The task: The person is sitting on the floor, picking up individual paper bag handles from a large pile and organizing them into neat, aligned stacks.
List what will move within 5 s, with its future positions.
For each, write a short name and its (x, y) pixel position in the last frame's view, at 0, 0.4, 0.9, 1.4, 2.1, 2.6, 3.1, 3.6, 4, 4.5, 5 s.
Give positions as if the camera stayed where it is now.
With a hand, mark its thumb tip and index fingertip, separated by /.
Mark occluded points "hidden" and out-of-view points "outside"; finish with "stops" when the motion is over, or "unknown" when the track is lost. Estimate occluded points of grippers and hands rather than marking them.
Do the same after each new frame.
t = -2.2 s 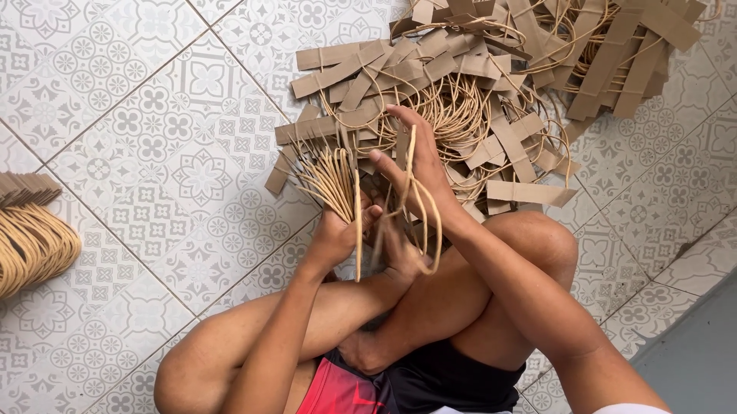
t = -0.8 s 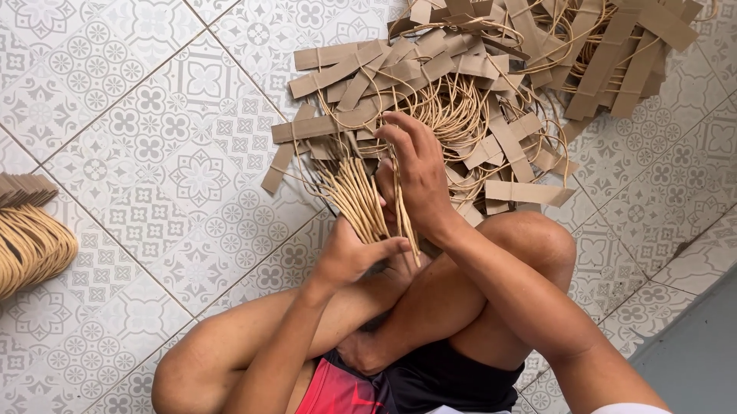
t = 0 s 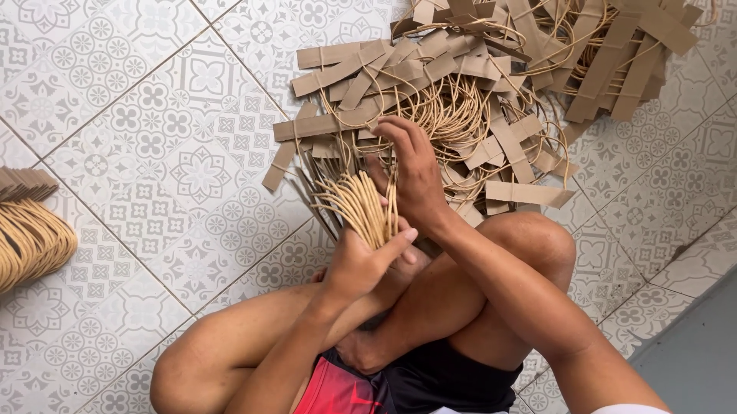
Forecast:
stack of paper bag handles: (351, 205) (330, 204) (330, 205) (315, 203) (301, 199) (275, 190) (320, 198) (347, 201) (355, 198) (342, 200) (372, 225)
loose brown paper bag handles: (391, 201) (374, 208) (377, 205) (368, 206) (371, 212) (366, 212) (386, 212) (392, 189) (390, 195) hidden hidden
left hand: (408, 237)/(389, 206) (369, 228)/(388, 213) (356, 223)/(366, 215) (335, 210)/(345, 221) (309, 197)/(325, 211) (268, 182)/(285, 188) (331, 209)/(344, 202) (401, 241)/(393, 215) (409, 238)/(396, 226) (378, 251)/(382, 257) (403, 300)/(400, 299)
right hand: (375, 157)/(372, 129) (352, 174)/(389, 98) (352, 184)/(368, 114) (358, 176)/(360, 133) (349, 189)/(348, 159) (350, 193)/(341, 169) (355, 184)/(361, 130) (379, 180)/(377, 115) (389, 180)/(373, 125) (353, 196)/(377, 106) (350, 222)/(350, 169)

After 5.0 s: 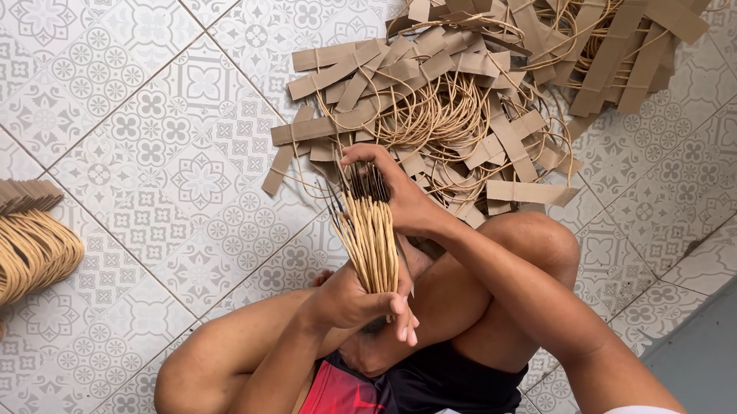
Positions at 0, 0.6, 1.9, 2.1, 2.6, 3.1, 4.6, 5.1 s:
stack of paper bag handles: (368, 224) (371, 231) (370, 229) (371, 232) (372, 224) (376, 189) (376, 179) (377, 177)
left hand: (399, 300)/(398, 299) (411, 328)/(404, 320) (413, 294)/(416, 295) (413, 303)/(410, 313) (411, 305)/(404, 320) (342, 208)/(332, 176) (319, 176)/(322, 214) (330, 181)/(329, 221)
right hand: (347, 222)/(346, 168) (344, 231)/(345, 173) (345, 224)/(350, 174) (341, 222)/(335, 161) (352, 202)/(341, 150) (374, 160)/(381, 109) (386, 172)/(386, 93) (384, 177)/(373, 100)

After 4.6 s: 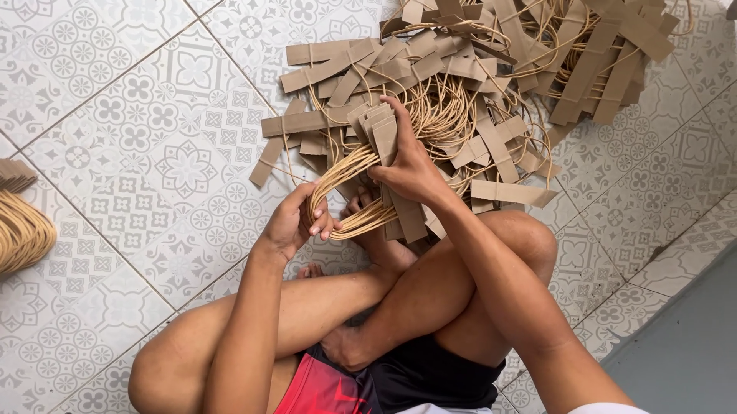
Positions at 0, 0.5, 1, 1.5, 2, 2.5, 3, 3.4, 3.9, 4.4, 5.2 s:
stack of paper bag handles: (368, 178) (370, 177) (368, 178) (280, 202) (239, 228) (215, 253) (213, 237) (217, 232) (227, 230) (224, 225) (225, 223)
pair of brown paper bag handles: (289, 132) (289, 132) (289, 132) (289, 132) (297, 142) (234, 200) (233, 242) (221, 225) (245, 213) (232, 218) (225, 201)
left hand: (312, 174)/(313, 212) (323, 179)/(320, 219) (316, 177)/(320, 218) (206, 203)/(226, 241) (172, 228)/(210, 245) (176, 238)/(208, 237) (226, 227)/(230, 210) (237, 217)/(235, 207) (227, 219)/(230, 206) (243, 219)/(236, 204) (239, 213)/(239, 210)
right hand: (379, 172)/(381, 96) (376, 177)/(369, 101) (375, 174)/(370, 95) (321, 140)/(310, 119) (342, 193)/(337, 173) (266, 183)/(270, 168) (250, 227)/(239, 214) (243, 224)/(235, 213) (253, 196)/(249, 179) (255, 228)/(236, 210) (252, 222)/(244, 197)

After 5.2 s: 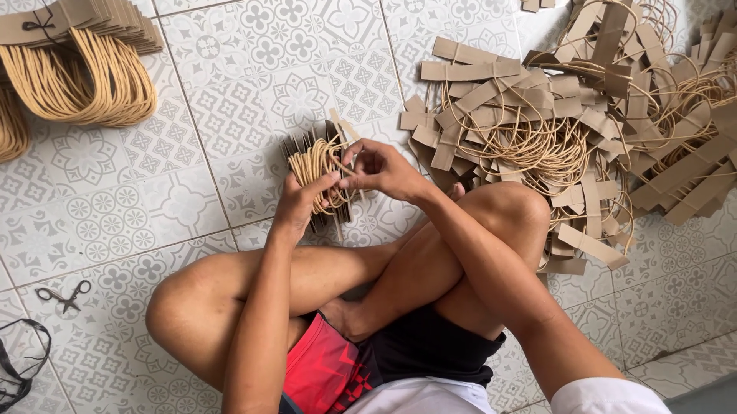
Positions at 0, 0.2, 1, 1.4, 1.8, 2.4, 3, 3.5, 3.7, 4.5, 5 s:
stack of paper bag handles: (317, 176) (312, 171) (316, 169) (331, 164) (399, 153) (406, 145) (357, 139) (368, 132) (365, 128) (353, 130) (346, 128)
pair of brown paper bag handles: (349, 159) (373, 150) (334, 165) hidden hidden hidden hidden hidden hidden hidden hidden
loose brown paper bag handles: hidden hidden (481, 90) (481, 90) (481, 90) (481, 90) (451, 97) (467, 46) (438, 77) (419, 102) (419, 110)
left hand: (337, 174)/(332, 171) (317, 166)/(320, 159) (344, 182)/(331, 163) (343, 180)/(348, 172) (394, 150)/(403, 152) (415, 125)/(417, 132) (355, 113)/(360, 119) (378, 115)/(382, 112) (375, 111)/(373, 109) (380, 128)/(359, 103) (363, 121)/(351, 107)
right hand: (344, 187)/(346, 162) (365, 143)/(364, 147) (338, 200)/(327, 150) (371, 177)/(366, 152) (468, 149)/(468, 141) (433, 155)/(458, 121) (426, 140)/(425, 143) (444, 83)/(452, 76) (402, 108)/(403, 104) (388, 124)/(387, 99) (391, 132)/(389, 99)

